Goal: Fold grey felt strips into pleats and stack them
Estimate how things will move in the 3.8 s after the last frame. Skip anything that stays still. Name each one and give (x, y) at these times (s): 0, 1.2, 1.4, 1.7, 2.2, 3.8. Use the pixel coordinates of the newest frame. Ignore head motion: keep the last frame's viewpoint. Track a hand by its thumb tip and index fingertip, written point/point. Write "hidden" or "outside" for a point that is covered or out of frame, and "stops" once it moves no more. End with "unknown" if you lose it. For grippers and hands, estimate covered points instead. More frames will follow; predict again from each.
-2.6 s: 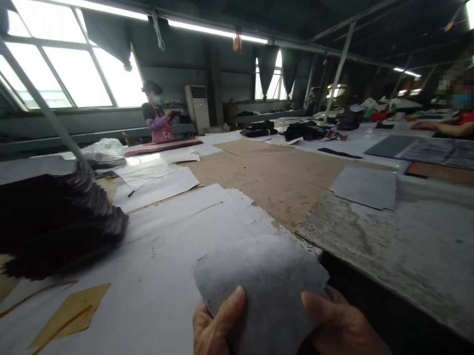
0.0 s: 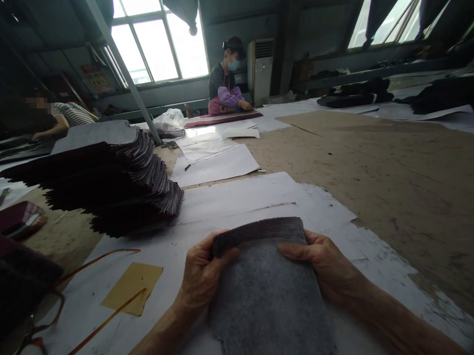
small bundle of grey felt pieces: (268, 294) (262, 281) (267, 280) (270, 283) (270, 283) (271, 265)
left hand: (237, 249)/(235, 237) (236, 238)/(232, 227) (235, 239)/(231, 231) (240, 247)/(235, 235) (241, 247)/(240, 240) unknown
right hand: (279, 245)/(272, 234) (275, 233)/(270, 224) (282, 233)/(270, 225) (286, 243)/(280, 229) (288, 239)/(284, 227) (283, 257)/(275, 244)

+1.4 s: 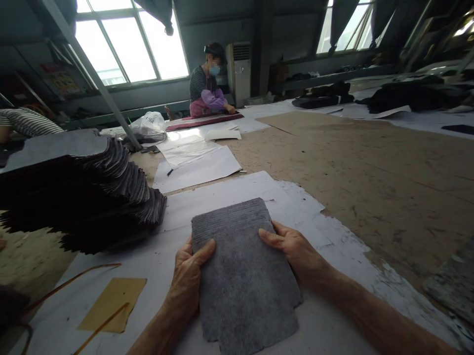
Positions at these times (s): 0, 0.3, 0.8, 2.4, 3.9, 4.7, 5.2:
small bundle of grey felt pieces: (244, 276) (246, 278) (247, 279) (247, 262) (252, 289) (250, 297) (250, 297)
left hand: (216, 241)/(214, 233) (221, 249)/(217, 238) (221, 248)/(222, 242) unknown
right hand: (257, 231)/(249, 224) (261, 239)/(256, 227) (263, 236)/(260, 225) (259, 253)/(253, 242) (262, 239)/(266, 222) (238, 240)/(234, 214) (216, 242)/(203, 234)

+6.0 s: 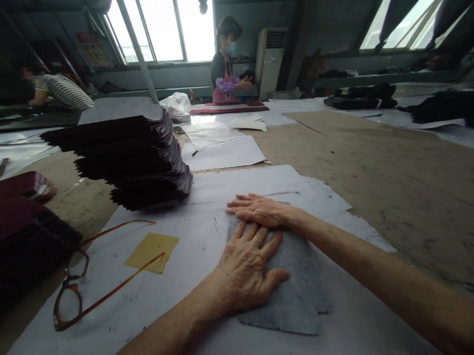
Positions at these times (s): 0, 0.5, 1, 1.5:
small bundle of grey felt pieces: (278, 268) (278, 268) (278, 266) (276, 252)
left hand: (291, 277)/(285, 236) (292, 277)/(285, 236) (292, 278)/(285, 236) (249, 220)/(227, 197)
right hand: (240, 211)/(232, 207) (273, 209)/(278, 203) (283, 222)/(273, 214) (289, 223)/(284, 204)

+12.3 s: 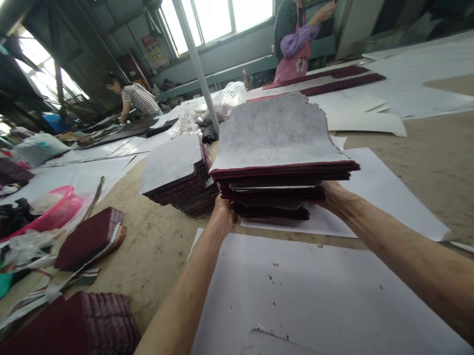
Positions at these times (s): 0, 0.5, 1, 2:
tall stack of grey and maroon felt pieces: (278, 163) (267, 166) (267, 166) (271, 169)

